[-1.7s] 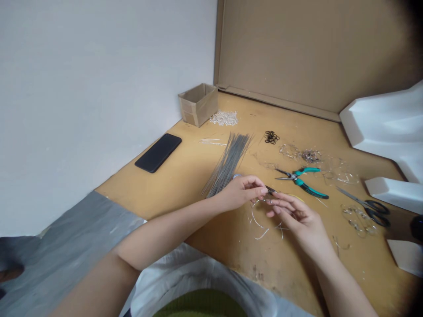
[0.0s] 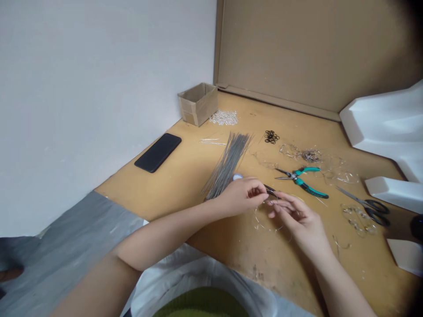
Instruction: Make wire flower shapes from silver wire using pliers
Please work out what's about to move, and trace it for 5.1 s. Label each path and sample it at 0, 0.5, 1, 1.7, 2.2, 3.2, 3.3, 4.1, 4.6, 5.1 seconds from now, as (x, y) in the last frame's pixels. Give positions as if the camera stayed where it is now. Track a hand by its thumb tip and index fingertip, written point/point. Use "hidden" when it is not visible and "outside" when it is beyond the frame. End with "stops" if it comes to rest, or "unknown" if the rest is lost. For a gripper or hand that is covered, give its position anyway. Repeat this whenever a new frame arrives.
looped silver wire flower: (267, 215) (266, 220) (265, 211) (267, 207) (269, 209) (265, 211) (265, 211) (267, 214) (265, 212) (275, 204)
left hand: (267, 197)/(265, 198) (271, 203)/(267, 206) (269, 192)/(268, 197) (268, 188)/(265, 189) (271, 196)/(266, 190) (262, 192)/(266, 192) (262, 194)/(266, 194) (268, 203)/(265, 202) (261, 193)/(264, 193) (267, 207)/(264, 207)
right hand: (276, 206)/(274, 195) (275, 207)/(271, 198) (278, 207)/(275, 193) (284, 201)/(281, 189) (288, 200)/(284, 188) (277, 204)/(276, 203) (276, 204)/(275, 204) (277, 203)/(275, 204) (279, 202)/(279, 207) (284, 199)/(282, 203)

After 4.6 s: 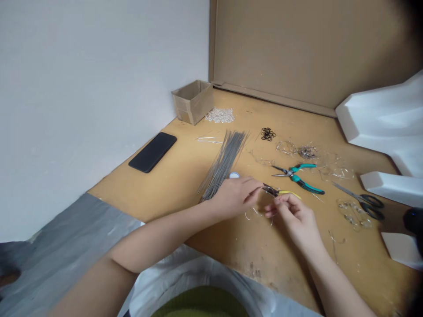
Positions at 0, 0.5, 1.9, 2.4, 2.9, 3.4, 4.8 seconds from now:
looped silver wire flower: (262, 210) (272, 202) (262, 211) stops
left hand: (257, 190)/(260, 191) (263, 205)/(260, 204) (260, 188)/(259, 189) (258, 190)/(259, 192) (256, 192)/(257, 193) (257, 192)/(254, 195) (259, 194)/(264, 196)
right hand: (275, 199)/(275, 204) (280, 196)/(278, 200) (273, 200)/(272, 203) (272, 200)/(271, 200) (271, 201)/(272, 203) (269, 202)/(271, 206) (268, 204)/(269, 204)

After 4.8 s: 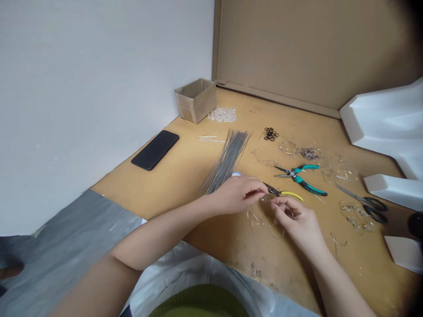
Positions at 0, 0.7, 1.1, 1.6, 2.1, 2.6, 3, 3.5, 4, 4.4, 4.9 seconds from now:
left hand: (262, 194)/(266, 196) (261, 197)/(263, 196) (260, 197)/(259, 200) (260, 199)/(255, 201) (259, 199)/(256, 202) (264, 202)/(259, 203) (264, 203)/(261, 203) (264, 194)/(262, 196) (266, 200)/(263, 192) (264, 198)/(264, 199) (264, 198)/(264, 198)

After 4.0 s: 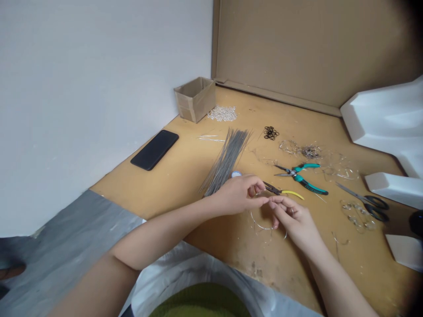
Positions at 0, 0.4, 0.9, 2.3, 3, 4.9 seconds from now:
looped silver wire flower: (266, 217) (265, 216) (264, 216) (262, 218) (258, 217) (257, 217)
right hand: (270, 203)/(266, 203) (269, 203)/(266, 203) (269, 202)/(265, 202) (266, 203)/(268, 206) (308, 193)/(297, 171) unknown

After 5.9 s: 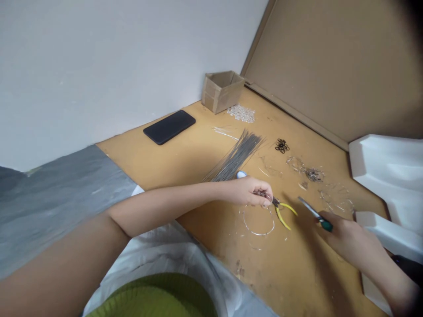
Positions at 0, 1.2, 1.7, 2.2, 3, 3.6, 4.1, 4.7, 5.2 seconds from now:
looped silver wire flower: (258, 220) (261, 223) (258, 226) (256, 227) (253, 229) (260, 219) (249, 205) (258, 212) (266, 216)
teal-handled pliers: (321, 220) (295, 236) (293, 238) (290, 241) (290, 246) (287, 230) (285, 230) (296, 234) (296, 234)
left hand: (272, 205)/(271, 205) (273, 211)/(272, 210) (271, 214)/(269, 213) (263, 219)/(264, 217) (263, 220)/(263, 220) (268, 205)/(265, 206) (268, 196)/(265, 196) (271, 198)/(270, 197) (280, 202)/(277, 200)
right hand: (319, 229)/(316, 231) (298, 247)/(293, 250) (298, 249)/(293, 252) (297, 252)/(292, 254) (299, 255)/(297, 260) (288, 232)/(288, 225) (279, 228)/(281, 220) (269, 206)/(265, 206) (275, 209)/(270, 210)

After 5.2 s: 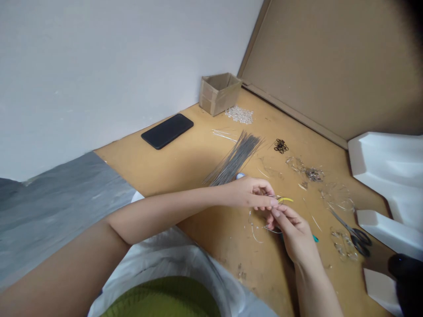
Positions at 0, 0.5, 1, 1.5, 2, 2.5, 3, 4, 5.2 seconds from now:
looped silver wire flower: (264, 218) (267, 210) (266, 209) (263, 210) (265, 210) (264, 212) (261, 222) (262, 217) (265, 217)
left hand: (277, 205)/(275, 202) (269, 186)/(267, 190) (266, 196)/(265, 194) (261, 196)/(263, 193) (263, 195)/(265, 192) (263, 196)/(265, 194) (259, 204)/(266, 202) (269, 197)/(269, 195) (272, 200)/(269, 202)
right hand: (273, 210)/(268, 212) (280, 207)/(277, 207) (279, 207)/(277, 206) (278, 207)/(276, 204) (283, 208)/(280, 202) (283, 209)/(284, 199) (280, 210)/(279, 211) (282, 211)/(282, 214) (285, 211)/(286, 210)

